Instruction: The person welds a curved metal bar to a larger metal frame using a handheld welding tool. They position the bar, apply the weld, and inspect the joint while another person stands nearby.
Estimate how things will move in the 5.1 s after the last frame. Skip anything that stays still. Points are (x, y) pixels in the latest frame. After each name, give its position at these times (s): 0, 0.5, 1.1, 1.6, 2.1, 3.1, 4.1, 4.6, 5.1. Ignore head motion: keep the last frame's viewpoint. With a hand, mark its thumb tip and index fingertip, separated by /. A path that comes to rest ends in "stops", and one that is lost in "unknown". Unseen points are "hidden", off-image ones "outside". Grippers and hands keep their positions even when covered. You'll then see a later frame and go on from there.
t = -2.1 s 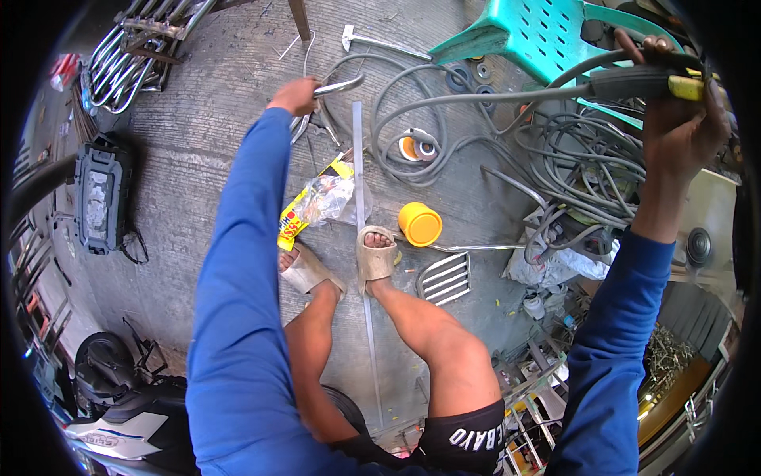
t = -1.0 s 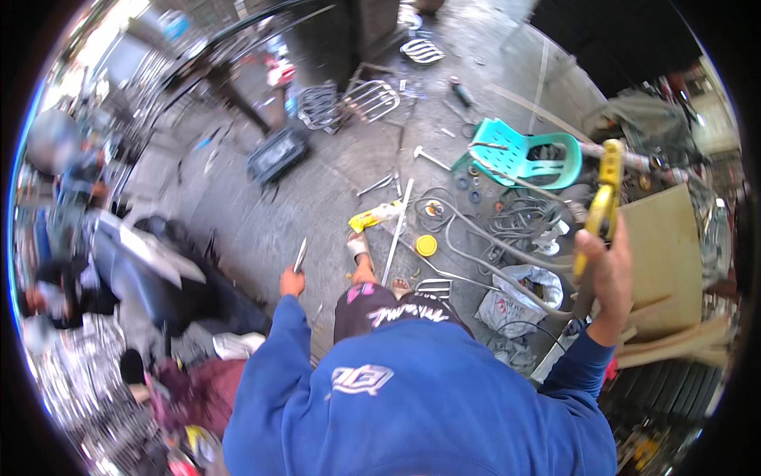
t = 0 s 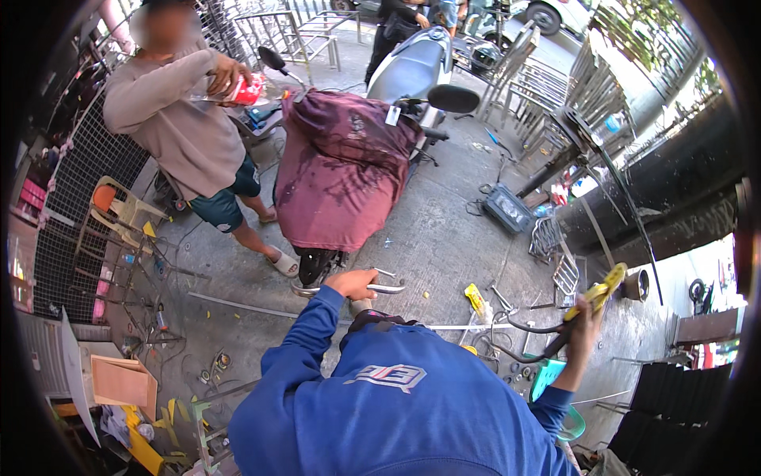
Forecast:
curved chrome metal bar: (357, 287) (330, 260) (340, 200) (339, 156) (331, 138) (365, 116) (344, 104) (352, 94) (345, 95)
yellow welding electrode holder: (594, 295) (533, 295) (508, 269) (505, 243) (491, 280) (508, 257) (501, 268) (506, 281) (508, 269)
left hand: (376, 298)/(371, 283) (334, 267)/(334, 255) (337, 208)/(335, 194) (331, 163)/(325, 150) (318, 141)/(332, 122) (346, 120)/(349, 104) (359, 118)/(351, 102) (365, 103)/(348, 94) (365, 103)/(350, 96)
right hand: (583, 299)/(586, 298) (516, 288)/(526, 294) (497, 262)/(497, 269) (493, 238)/(496, 246) (474, 271)/(485, 282) (498, 248)/(506, 261) (487, 259)/(488, 268) (490, 271)/(494, 286) (492, 260)/(499, 273)

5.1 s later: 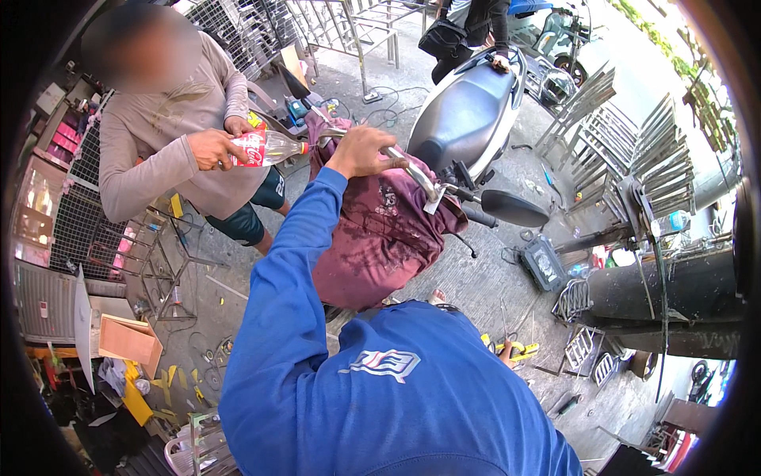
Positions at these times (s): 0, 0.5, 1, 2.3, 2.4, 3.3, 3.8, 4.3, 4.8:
curved chrome metal bar: (380, 148) (388, 153) (394, 160) (315, 253) (301, 250) (374, 357) (395, 352) (406, 325) (417, 316)
yellow welding electrode holder: (520, 352) (514, 355) (518, 350) (539, 351) (538, 364) (490, 288) (462, 292) (464, 285) (461, 261)
metal grounding hook with cable: hidden hidden hidden hidden hidden (387, 278) (364, 295) (384, 262) (381, 277)
left hand: (404, 166)/(388, 148) (403, 167)/(386, 152) (402, 158)/(395, 151) (338, 222)/(332, 233) (331, 221)/(326, 235) (409, 321)/(419, 268) (416, 325)/(439, 279) (426, 292)/(438, 275) (437, 277)/(440, 254)
right hand: (507, 341)/(510, 351) (500, 343)/(503, 354) (506, 338)/(509, 348) (531, 345)/(532, 347) (527, 359)/(531, 357) (438, 321)/(477, 283) (417, 325)/(453, 284) (416, 311)/(453, 276) (426, 299)/(458, 260)

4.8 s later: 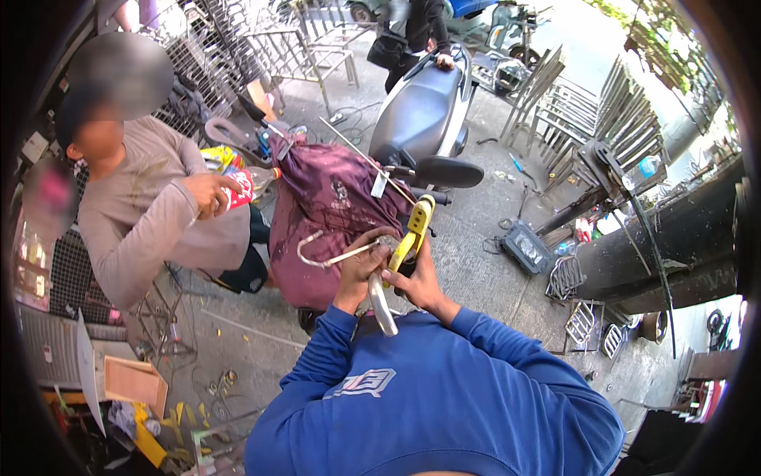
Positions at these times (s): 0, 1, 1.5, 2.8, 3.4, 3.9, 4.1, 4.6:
curved chrome metal bar: (377, 292) (384, 271) (386, 248) (400, 249) (399, 245) (404, 241) (398, 245) (399, 250)
yellow welding electrode holder: (411, 234) (440, 255) (516, 297) (536, 309) (536, 307) stops
metal grounding hook with cable: (338, 258) (346, 232) (361, 216) (385, 213) (390, 204) (388, 204) (389, 205) (386, 211)
left hand: (387, 249)/(390, 231) (383, 241)/(388, 252) (393, 229)/(391, 246) (411, 218)/(416, 235) (410, 216)/(409, 235) (409, 212)/(412, 225) (405, 214)/(409, 225) (405, 219)/(410, 232)
right hand: (383, 274)/(410, 235) (413, 289)/(433, 243) (476, 316)/(506, 288) (507, 316)/(534, 298) (509, 313)/(533, 299) (507, 310)/(531, 297) stops

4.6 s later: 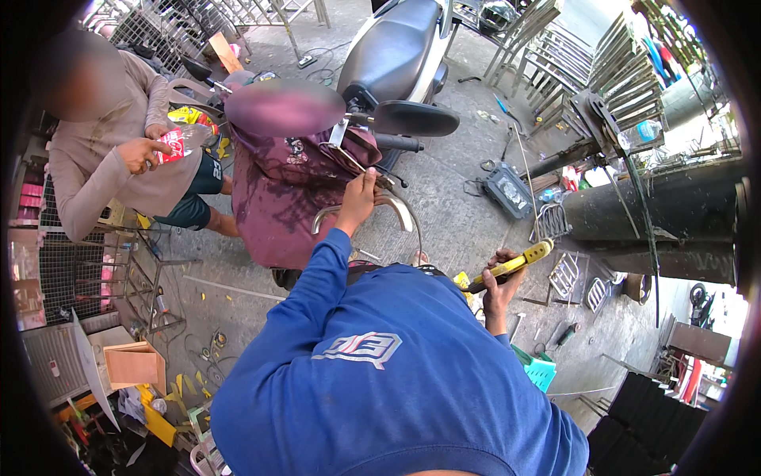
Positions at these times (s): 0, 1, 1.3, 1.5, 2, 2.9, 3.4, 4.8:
yellow welding electrode holder: (515, 264) (513, 271) (514, 283) (515, 291) (454, 242) (438, 236) stops
metal grounding hook with cable: (351, 159) (374, 161) stops
left hand: (372, 169)/(379, 181) (390, 183)/(387, 194) (386, 182)/(382, 193) stops
right hand: (484, 271)/(509, 256) (477, 284)/(506, 262) (478, 308)/(518, 269) (478, 326)/(527, 274) (424, 288)/(475, 227) (411, 282)/(459, 223) stops

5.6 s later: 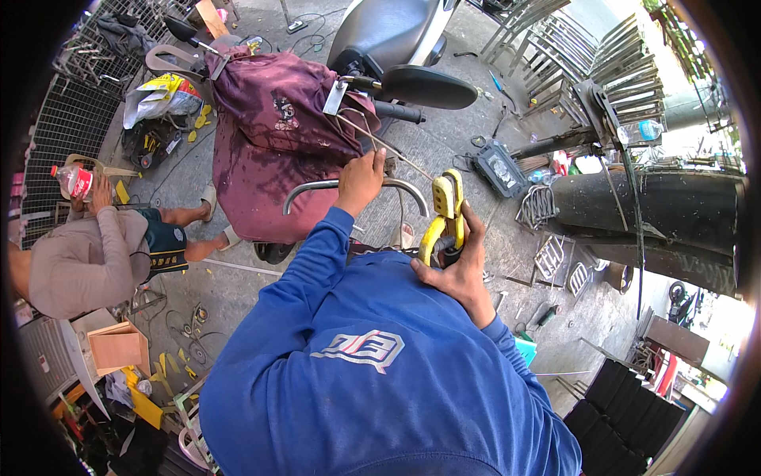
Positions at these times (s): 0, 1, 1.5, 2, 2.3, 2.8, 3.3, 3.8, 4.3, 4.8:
curved chrome metal bar: (358, 182) (358, 181) (358, 182) (357, 182) (358, 182) (357, 182) (355, 183) (354, 182) (354, 185) (400, 203)
yellow welding electrode holder: (444, 217) (444, 216) (444, 212) (447, 216) (444, 213) (434, 220) (417, 230) (416, 222) (439, 229) (505, 279)
metal grounding hook with cable: (370, 131) (369, 130) (368, 131) (369, 131) (369, 131) (367, 131) (367, 131) (368, 134) (368, 133) (437, 163)
left hand: (383, 150)/(375, 163) (383, 151)/(375, 163) (383, 151)/(376, 163) (382, 150)/(375, 163) (382, 150)/(375, 163) (382, 151)/(373, 164) (382, 152)/(372, 165) (380, 151)/(372, 163) (380, 156)/(372, 166) (437, 187)/(425, 189)
right hand: (415, 264)/(465, 202) (414, 264)/(464, 202) (416, 261)/(466, 199) (418, 263)/(469, 202) (415, 261)/(467, 199) (410, 264)/(454, 207) (406, 268)/(435, 216) (403, 268)/(430, 215) (412, 274)/(452, 219) (460, 304)/(524, 278)

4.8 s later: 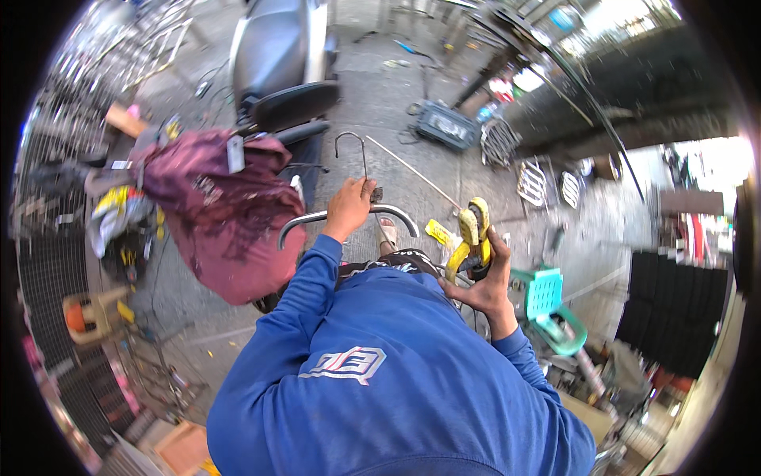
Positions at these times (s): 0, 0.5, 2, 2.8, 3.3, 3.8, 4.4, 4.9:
curved chrome metal bar: (348, 211) (429, 186) (444, 159) stops
yellow welding electrode holder: (471, 238) (528, 238) (547, 215) (559, 216) (563, 209) stops
metal grounding hook with cable: (364, 157) (433, 129) (479, 131) stops
left hand: (373, 179)/(366, 186) (441, 149)/(446, 163) (474, 142)/(467, 161) stops
right hand: (439, 281)/(489, 229) (493, 263)/(546, 238) (517, 232)/(559, 217) (548, 219)/(561, 217) (545, 220)/(569, 209) stops

